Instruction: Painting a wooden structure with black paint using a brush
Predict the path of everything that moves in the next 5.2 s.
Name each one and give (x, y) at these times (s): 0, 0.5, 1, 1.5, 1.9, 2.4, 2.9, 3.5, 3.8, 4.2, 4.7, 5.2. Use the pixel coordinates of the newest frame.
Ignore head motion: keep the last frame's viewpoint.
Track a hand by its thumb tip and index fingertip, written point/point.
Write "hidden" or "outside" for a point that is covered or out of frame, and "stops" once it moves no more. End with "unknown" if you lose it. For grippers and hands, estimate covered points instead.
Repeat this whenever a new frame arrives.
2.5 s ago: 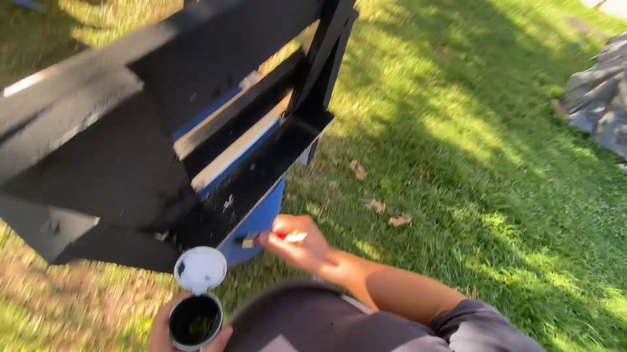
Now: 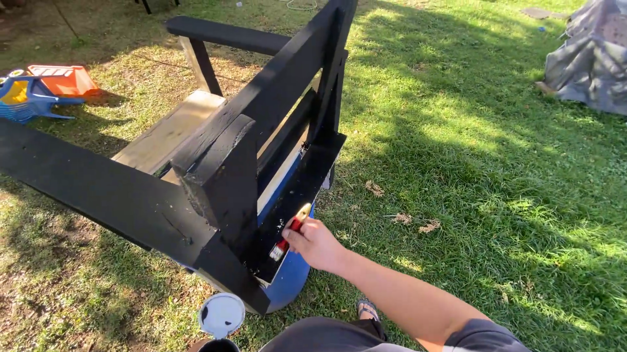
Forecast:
red-handled paintbrush: (291, 232) (308, 203) (316, 230) (302, 235) (304, 204) (293, 210) (289, 217) (288, 189) (288, 201) (278, 226) (276, 244) (278, 257)
right hand: (287, 234)/(286, 242) (299, 209)/(302, 207) (310, 233)/(315, 238) (292, 230)/(300, 235) (294, 203)/(303, 207) (287, 215)/(288, 213) (284, 217)/(286, 219) (282, 190)/(287, 194) (277, 206)/(281, 209) (269, 230)/(273, 229) (266, 246)/(269, 246) (283, 260)/(272, 260)

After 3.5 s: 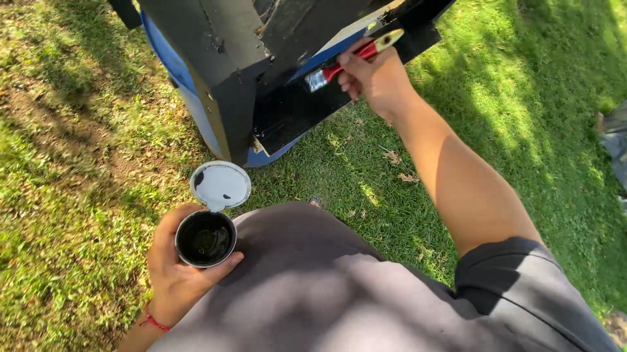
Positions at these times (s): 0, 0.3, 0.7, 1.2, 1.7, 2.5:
red-handled paintbrush: (350, 63) (342, 78) (312, 101) (300, 121) (292, 137) (299, 124)
black paint cup with white flip lid: (206, 238) (226, 235) (237, 237) (226, 247) (225, 248) (250, 248)
left hand: (237, 256)/(201, 213) (260, 250)/(216, 210) (270, 249)/(226, 215) (265, 260)/(213, 223) (260, 259)/(212, 223) (283, 254)/(230, 226)
right hand: (341, 59)/(344, 67) (324, 75)/(328, 83) (299, 99)/(304, 102) (288, 116)/(291, 119) (295, 142)/(284, 136) (300, 129)/(292, 128)

